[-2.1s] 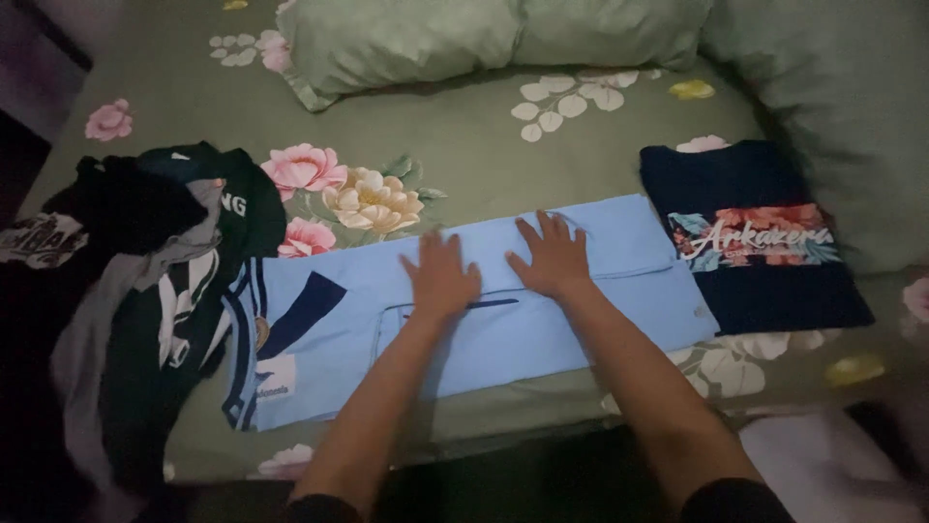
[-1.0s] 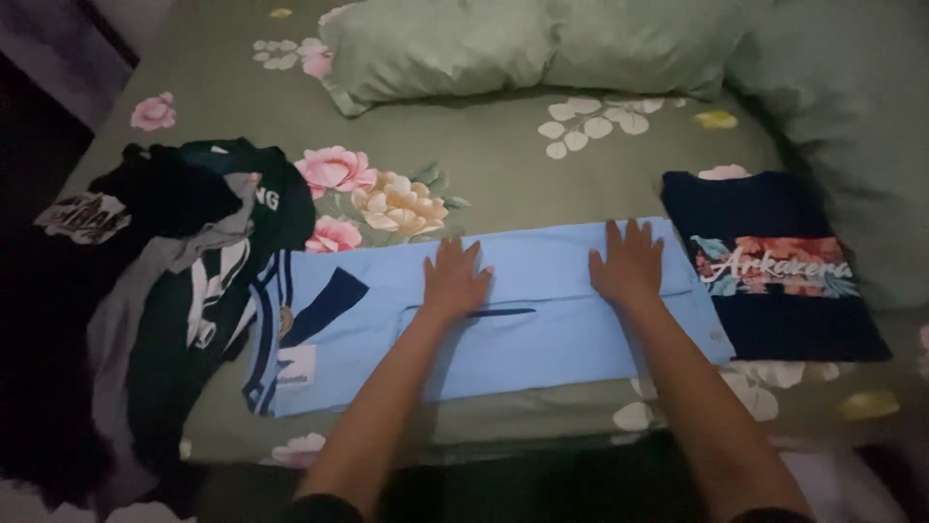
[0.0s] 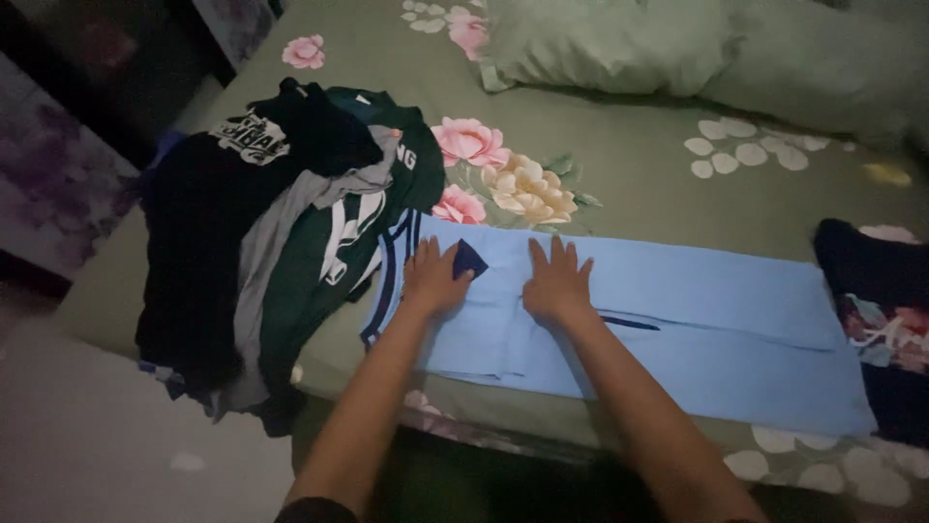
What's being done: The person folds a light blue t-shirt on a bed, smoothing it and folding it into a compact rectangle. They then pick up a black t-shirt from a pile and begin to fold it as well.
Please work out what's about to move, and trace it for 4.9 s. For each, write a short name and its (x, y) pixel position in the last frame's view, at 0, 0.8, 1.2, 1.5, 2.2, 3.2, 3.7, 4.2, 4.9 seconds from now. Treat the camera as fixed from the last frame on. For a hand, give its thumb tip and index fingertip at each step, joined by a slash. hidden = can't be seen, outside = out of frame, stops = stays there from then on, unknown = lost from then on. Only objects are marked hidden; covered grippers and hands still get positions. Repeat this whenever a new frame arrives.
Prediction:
left hand: (471, 272)/(455, 246) (409, 249)/(400, 223) (398, 251)/(394, 232) (400, 253)/(396, 232) (432, 251)/(420, 228) (426, 358)/(418, 338) (408, 362)/(403, 341) (403, 371)/(403, 349) (395, 342)/(406, 325)
right hand: (531, 279)/(534, 242) (441, 285)/(443, 249) (401, 328)/(401, 301) (400, 330)/(396, 311) (454, 271)/(478, 242) (481, 370)/(497, 346) (498, 365)/(499, 350) (496, 373)/(497, 350) (518, 338)/(512, 332)

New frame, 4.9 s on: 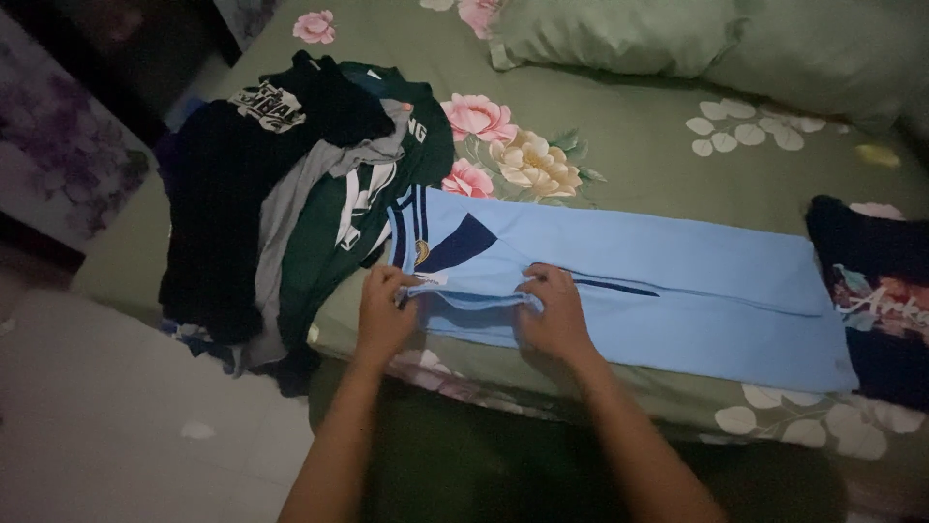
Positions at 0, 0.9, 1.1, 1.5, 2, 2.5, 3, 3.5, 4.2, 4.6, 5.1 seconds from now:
left hand: (408, 300)/(419, 284) (436, 216)/(431, 217) (436, 221)/(424, 220) (429, 228)/(424, 206) (441, 237)/(451, 214) (442, 234)/(445, 211) (453, 219)/(458, 199) (469, 237)/(466, 211) (471, 232)/(471, 208) (472, 232)/(463, 208) (511, 248)/(508, 225)
right hand: (524, 299)/(519, 293) (517, 228)/(520, 229) (521, 234)/(520, 237) (524, 254)/(525, 231) (509, 233)/(518, 224) (527, 244)/(519, 232) (512, 233)/(510, 214) (475, 243)/(486, 218) (481, 233)/(493, 214) (484, 240)/(496, 217) (529, 249)/(537, 221)

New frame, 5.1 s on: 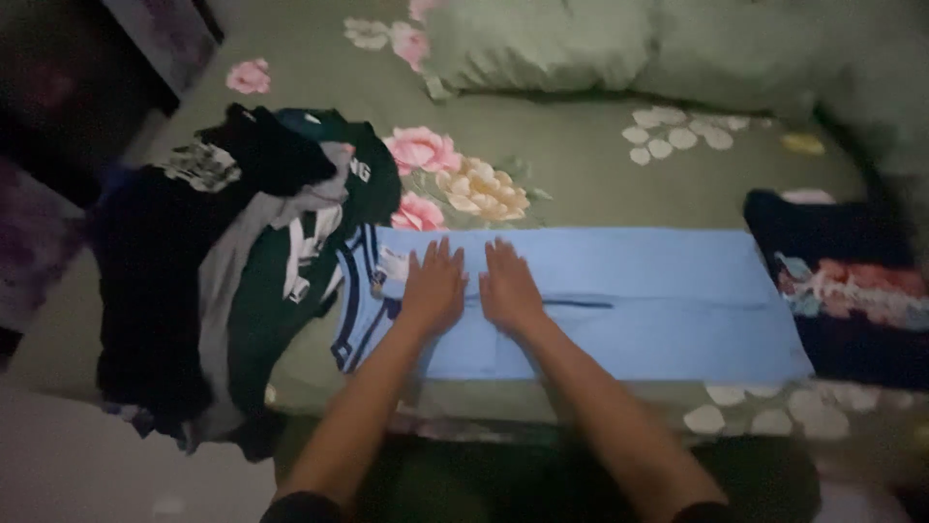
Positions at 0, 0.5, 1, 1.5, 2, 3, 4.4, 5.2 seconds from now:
light blue t-shirt: (559, 304) (559, 304) (559, 304) (559, 304) (559, 304) (551, 309) (510, 298) (509, 301)
left hand: (464, 274)/(460, 251) (555, 298)/(552, 275) (580, 301)/(576, 274) (660, 307)/(654, 283) (692, 322)/(690, 295) (692, 325)/(688, 299) (663, 245)/(642, 250) (623, 298)/(610, 258)
right hand: (482, 273)/(488, 244) (558, 290)/(562, 262) (639, 288)/(647, 267) (704, 298)/(704, 276) (757, 293)/(776, 292) (741, 298)/(761, 299) (646, 285)/(651, 259) (642, 352)/(646, 343)

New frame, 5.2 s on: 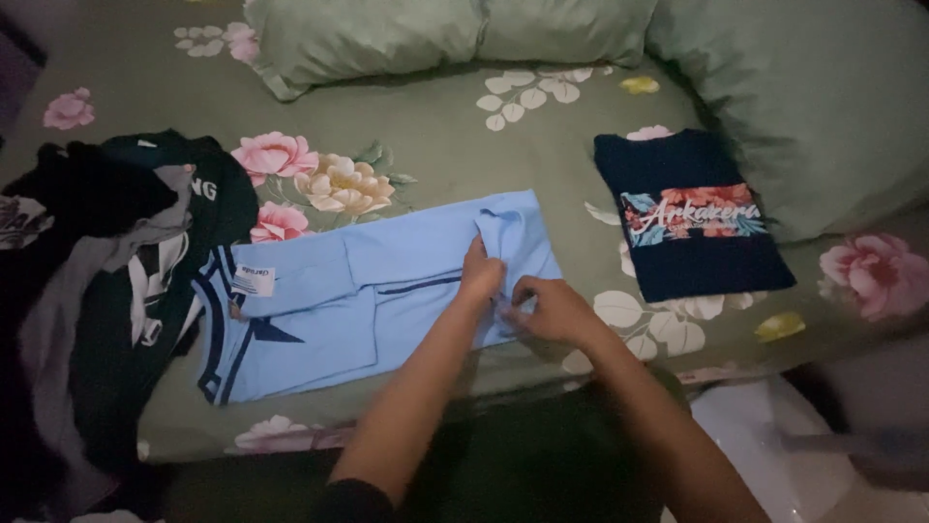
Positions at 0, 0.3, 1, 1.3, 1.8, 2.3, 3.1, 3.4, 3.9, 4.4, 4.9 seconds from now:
light blue t-shirt: (385, 295) (383, 296) (385, 296) (387, 295) (384, 292) (374, 293) (357, 304) stops
left hand: (497, 266)/(482, 230) (508, 254)/(487, 232) (508, 255)/(496, 238) (501, 247)/(479, 231) (503, 249)/(493, 231) (454, 266)/(429, 231) (334, 293)/(322, 250) (313, 307)/(301, 268) (255, 306)/(242, 270) (218, 328)/(197, 317) (243, 355)/(237, 359)
right hand: (508, 315)/(515, 305) (523, 241)/(521, 234) (498, 188)/(496, 193) (513, 218)/(506, 204) (504, 252)/(502, 228) (458, 258)/(453, 233) (367, 281)/(365, 253) (344, 298)/(341, 272) (287, 313)/(284, 284) (299, 326)/(292, 299) (284, 355)/(277, 322)

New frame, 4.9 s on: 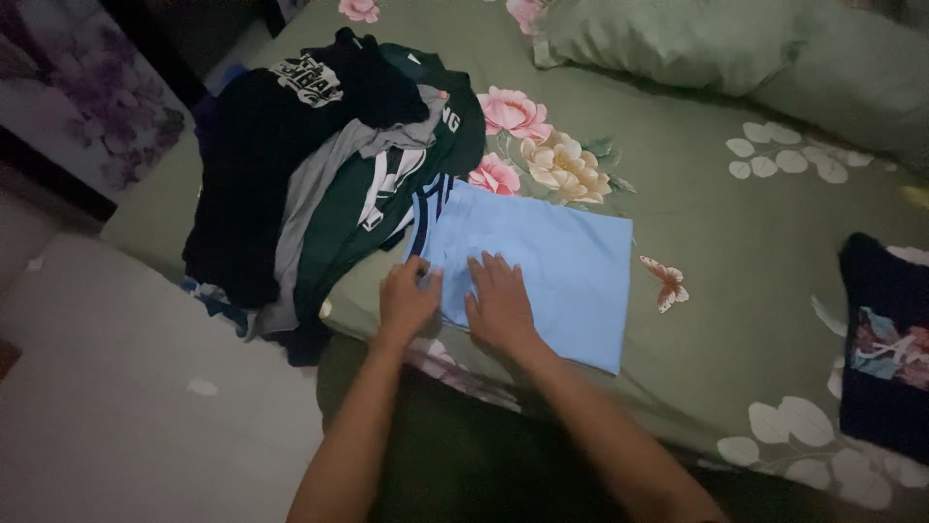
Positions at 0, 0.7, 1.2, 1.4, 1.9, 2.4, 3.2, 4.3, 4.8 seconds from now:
left hand: (440, 273)/(430, 274) (447, 267)/(452, 260) (460, 239)/(453, 227) (458, 233)/(443, 215) (454, 230)/(437, 227) (450, 233)/(436, 229) stops
right hand: (467, 291)/(470, 259) (455, 304)/(456, 271) (486, 258)/(479, 245) (481, 219)/(471, 203) (465, 204)/(468, 197) (459, 201)/(467, 196) (461, 205)/(464, 199) (463, 191)/(463, 183) (469, 191)/(476, 187)

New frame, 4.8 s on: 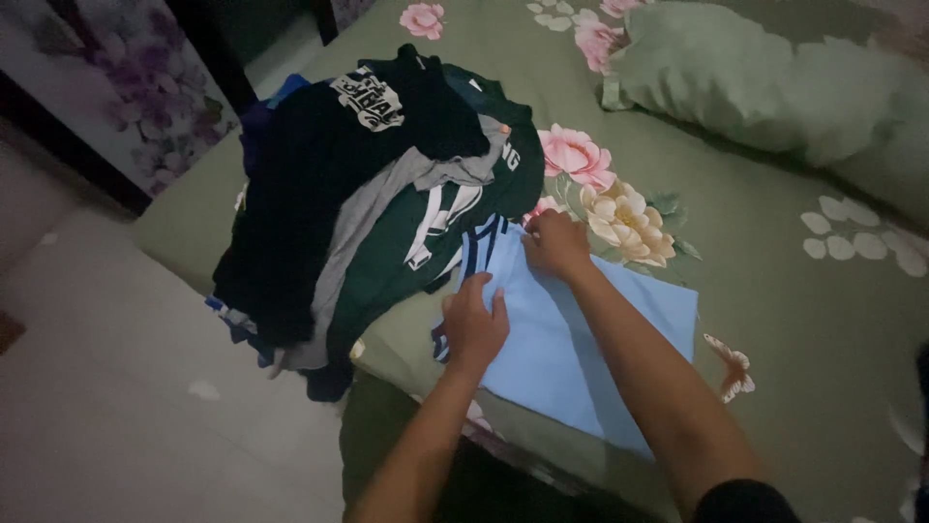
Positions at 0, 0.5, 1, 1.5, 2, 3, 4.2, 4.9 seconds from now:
light blue t-shirt: (573, 334) (572, 331) (565, 328) (560, 333) (560, 333) (560, 333) (550, 327) (562, 338)
left hand: (499, 289)/(492, 279) (496, 276)/(502, 258) (551, 284)/(544, 255) (570, 297)/(555, 267) (647, 397)/(628, 334) (622, 371)/(617, 339) (638, 431)/(633, 384) (646, 460)/(663, 419)
right hand: (523, 237)/(528, 232) (533, 227)/(537, 216) (552, 291)/(558, 259) (627, 298)/(625, 275) (643, 307)/(666, 288) (616, 393)/(633, 359) (648, 393)/(659, 389) (676, 406)/(678, 394)

